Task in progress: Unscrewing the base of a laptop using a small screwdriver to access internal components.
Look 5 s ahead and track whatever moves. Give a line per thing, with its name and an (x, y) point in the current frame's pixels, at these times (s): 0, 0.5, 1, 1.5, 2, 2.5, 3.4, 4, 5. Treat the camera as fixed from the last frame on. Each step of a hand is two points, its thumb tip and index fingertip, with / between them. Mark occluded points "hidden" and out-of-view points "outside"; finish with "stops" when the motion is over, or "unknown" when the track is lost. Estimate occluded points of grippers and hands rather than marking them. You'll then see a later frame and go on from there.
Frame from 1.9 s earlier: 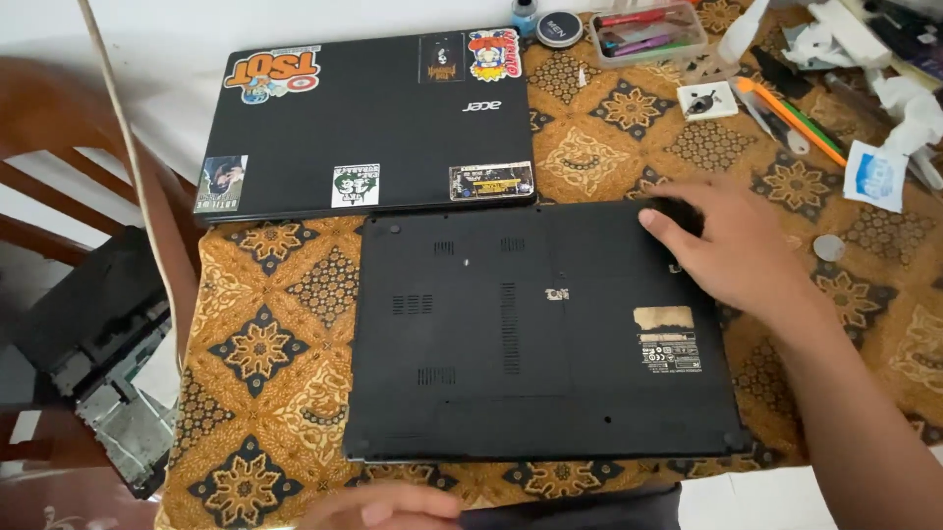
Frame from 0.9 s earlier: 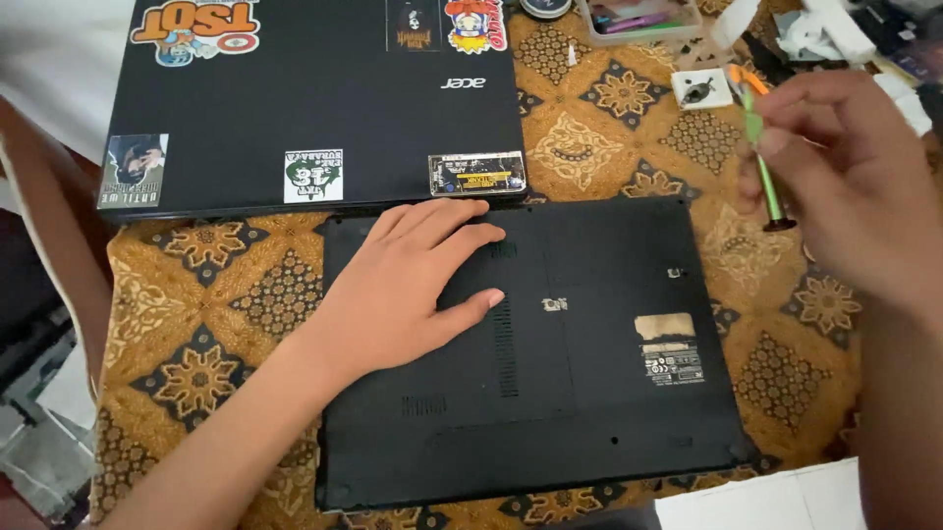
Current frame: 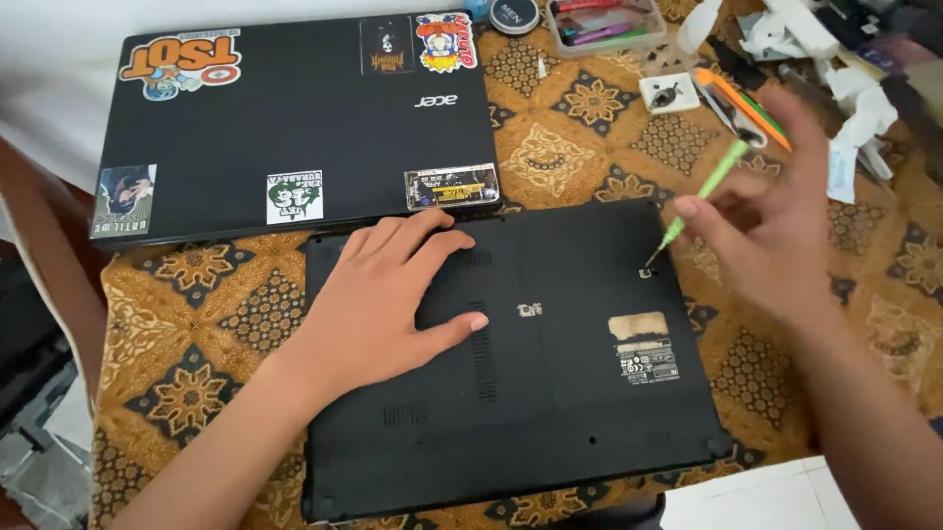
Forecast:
small green screwdriver: (701, 194) (708, 216) (693, 226) (694, 228) (632, 245) (551, 262) (532, 291) stops
left hand: (479, 316)/(470, 245) (471, 310)/(459, 249) (461, 310)/(457, 248) (462, 308)/(458, 249) (461, 310)/(458, 249) (460, 323)/(463, 285) stops
right hand: (683, 195)/(750, 106) (675, 226)/(750, 160) (668, 228)/(729, 171) (667, 238)/(728, 179) (609, 256)/(620, 213) (545, 279)/(554, 203) (536, 308)/(529, 262) (537, 310)/(535, 267) (531, 312)/(537, 273)

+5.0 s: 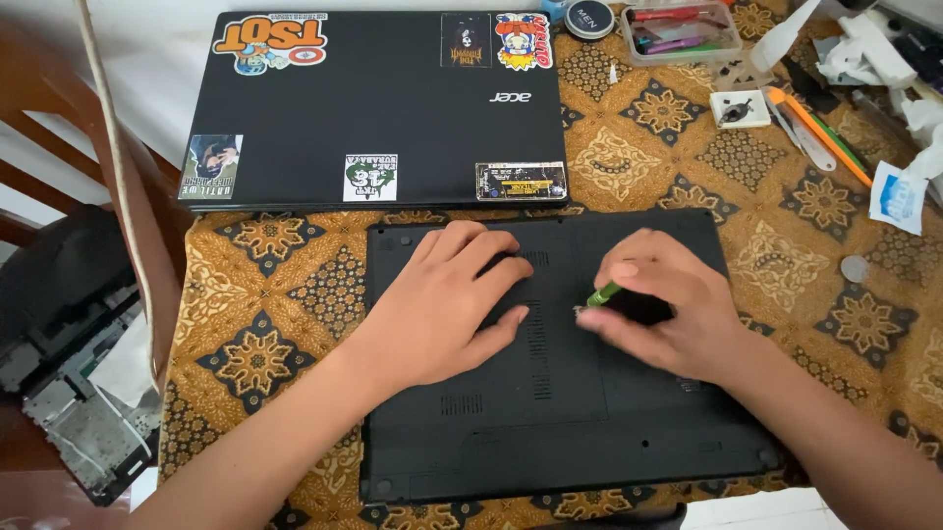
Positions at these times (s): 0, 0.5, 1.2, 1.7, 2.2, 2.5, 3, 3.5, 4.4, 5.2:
small green screwdriver: (604, 293) (613, 280) (607, 283) (613, 275) stops
left hand: (521, 310)/(523, 275) (525, 328)/(529, 295) (527, 341)/(540, 312) stops
right hand: (595, 309)/(620, 269) (598, 299)/(623, 248) (604, 305)/(621, 257) (600, 300)/(623, 241) (609, 299)/(626, 249) (607, 300)/(624, 249) (606, 303)/(627, 240) (609, 290)/(626, 230) (605, 298)/(629, 244) (606, 297)/(626, 240)

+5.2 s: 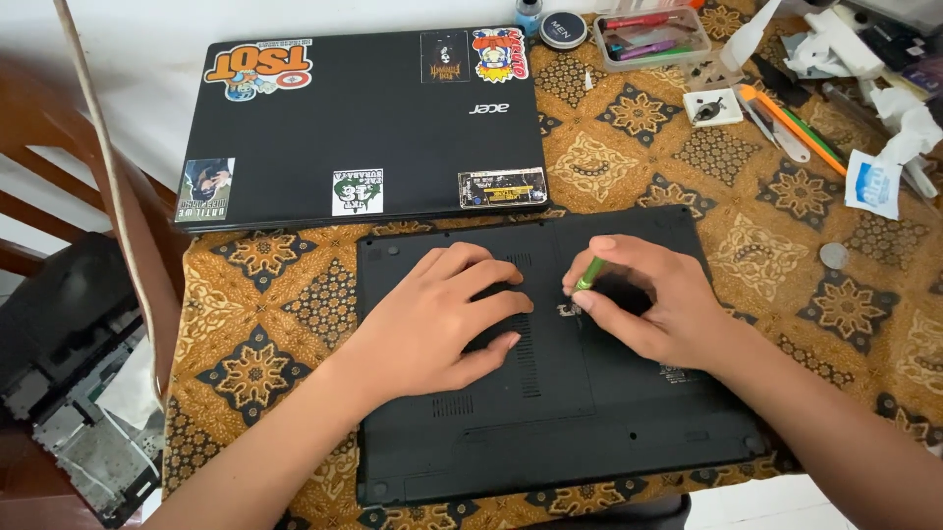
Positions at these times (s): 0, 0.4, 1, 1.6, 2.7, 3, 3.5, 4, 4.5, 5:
small green screwdriver: (589, 274) (591, 272) (625, 236) (639, 227) (569, 302) (561, 293) (688, 173) (792, 74) (785, 79) (785, 79)
left hand: (515, 337)/(524, 310) (514, 337)/(524, 310) (514, 336)/(524, 309) (583, 315)/(572, 279) (507, 273)/(514, 267) (508, 278)/(513, 273) stops
right hand: (586, 294)/(596, 238) (594, 290)/(601, 237) (611, 259)/(653, 177) (622, 244)/(677, 164) (568, 342)/(550, 324) (563, 325)/(559, 320) (741, 108)/(745, 114) (743, 106)/(743, 96) (742, 112)/(737, 104) (738, 114)/(738, 103)

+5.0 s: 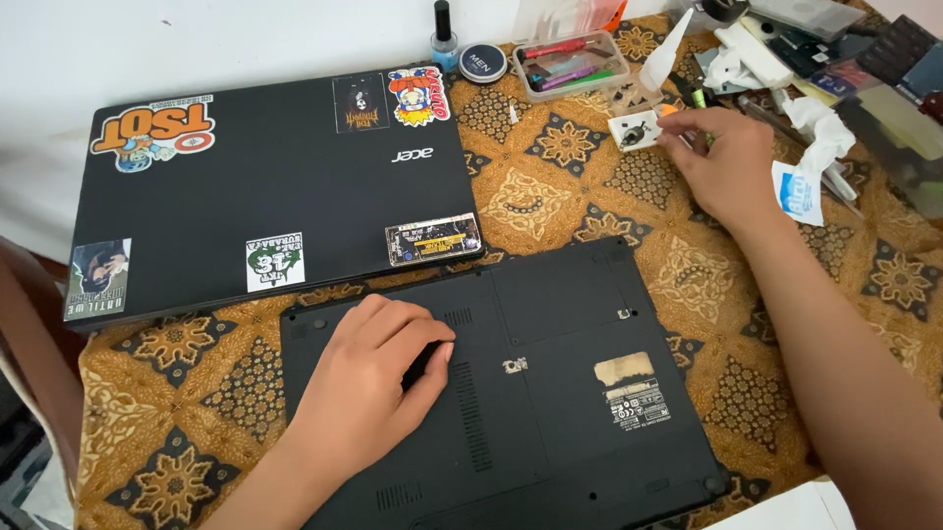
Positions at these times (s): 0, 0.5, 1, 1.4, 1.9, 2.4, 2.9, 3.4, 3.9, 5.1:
plain black laptop: (491, 400) (491, 400) (491, 400) (491, 400) (491, 400) (491, 400) (491, 400) (491, 400) (491, 400) (503, 429)
small green screwdriver: (700, 100) (715, 149) (661, 249) (807, 250) (833, 227) (846, 236) (828, 220) (880, 197) (933, 173) hidden
silver coin: (768, 271) (768, 271) (768, 271) (768, 271) (790, 273) (787, 260) (804, 262) (804, 254) hidden (898, 269)
left hand: (445, 348)/(451, 339) (382, 330)/(357, 309) (330, 343)/(280, 387) (313, 368)/(271, 358) (311, 358)/(275, 366) (314, 362)/(270, 360) (313, 364)/(267, 363) (314, 363)/(268, 364) (316, 365)/(276, 368) (332, 394)/(313, 494)
right hand: (662, 136)/(660, 125) (665, 187)/(662, 187) (588, 283)/(622, 265) (729, 276)/(738, 256) (769, 275)/(802, 299) (778, 272)/(781, 247) (779, 265)/(795, 278) (781, 261)/(801, 271) (829, 211)/(870, 199) (625, 306)/(632, 315)

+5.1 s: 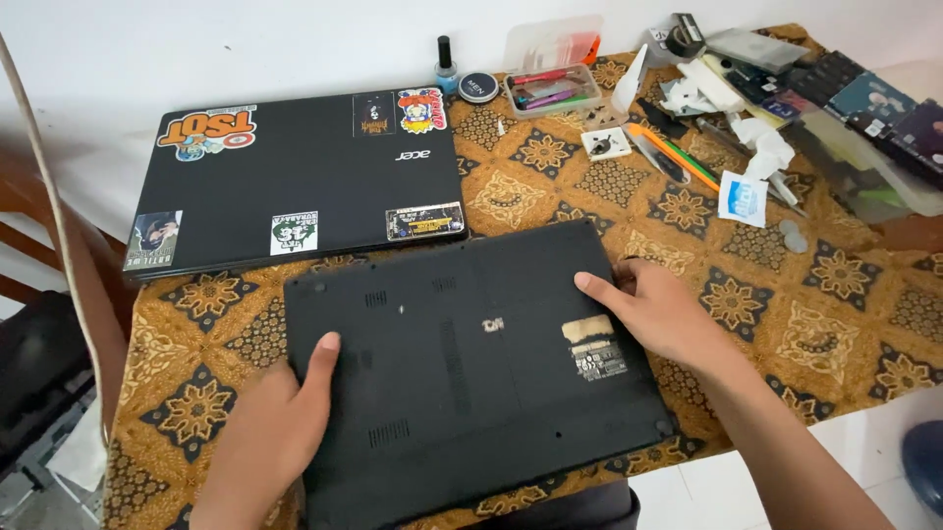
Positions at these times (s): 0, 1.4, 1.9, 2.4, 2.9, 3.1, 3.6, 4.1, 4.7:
plain black laptop: (474, 375) (687, 317) (697, 323) (687, 324) (631, 358) stops
Acer laptop with stickers: (301, 180) (301, 180) (301, 180) (301, 180) (317, 180) (320, 181) (315, 205) (371, 199) (399, 181)
left hand: (334, 335)/(312, 415) (544, 285)/(527, 323) (555, 282)/(514, 347) (542, 298)/(493, 342) (177, 168)/(133, 191) (185, 167)/(151, 205) (144, 158)/(143, 214) (163, 164)/(159, 214) (187, 177)/(204, 244)
right hand: (580, 276)/(594, 293) (770, 218)/(802, 254) (786, 225)/(814, 242) (786, 202)/(821, 236) (438, 152)/(485, 188) (402, 148)/(460, 156) (396, 171)/(430, 179) (431, 119)/(437, 112) (496, 65)/(485, 87)

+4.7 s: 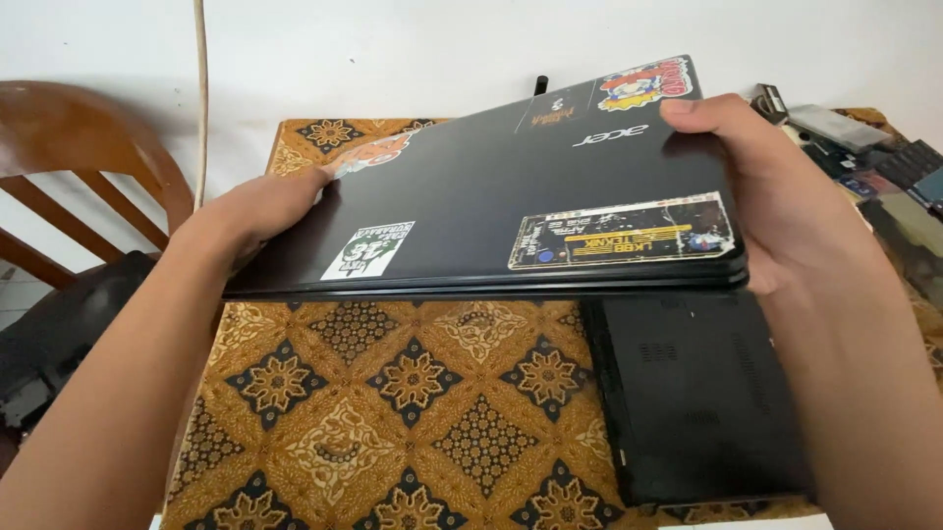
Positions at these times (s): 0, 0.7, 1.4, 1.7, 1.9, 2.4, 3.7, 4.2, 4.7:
Acer laptop with stickers: (501, 199) (489, 212) (489, 230) (493, 219) (487, 215) (498, 227) (475, 153) (459, 266) (444, 277)
small green screwdriver: hidden (725, 221) (708, 270) (700, 294) (698, 293) (698, 313) (837, 195) (611, 426) (552, 415)
left hand: (329, 168)/(327, 229) (337, 180)/(324, 243) (370, 188)/(338, 248) (375, 184)/(332, 246) (375, 190)/(331, 256) (376, 191)/(322, 251) (359, 55)/(432, 40) (340, 68)/(426, 70) (301, 122)/(395, 131)
right hand: (664, 110)/(638, 127) (673, 129)/(643, 153) (669, 258)/(626, 182) (625, 343)/(626, 175) (609, 339)/(638, 172) (604, 359)/(629, 194) (669, 386)/(593, 157) (604, 420)/(546, 399) (552, 403)/(497, 396)

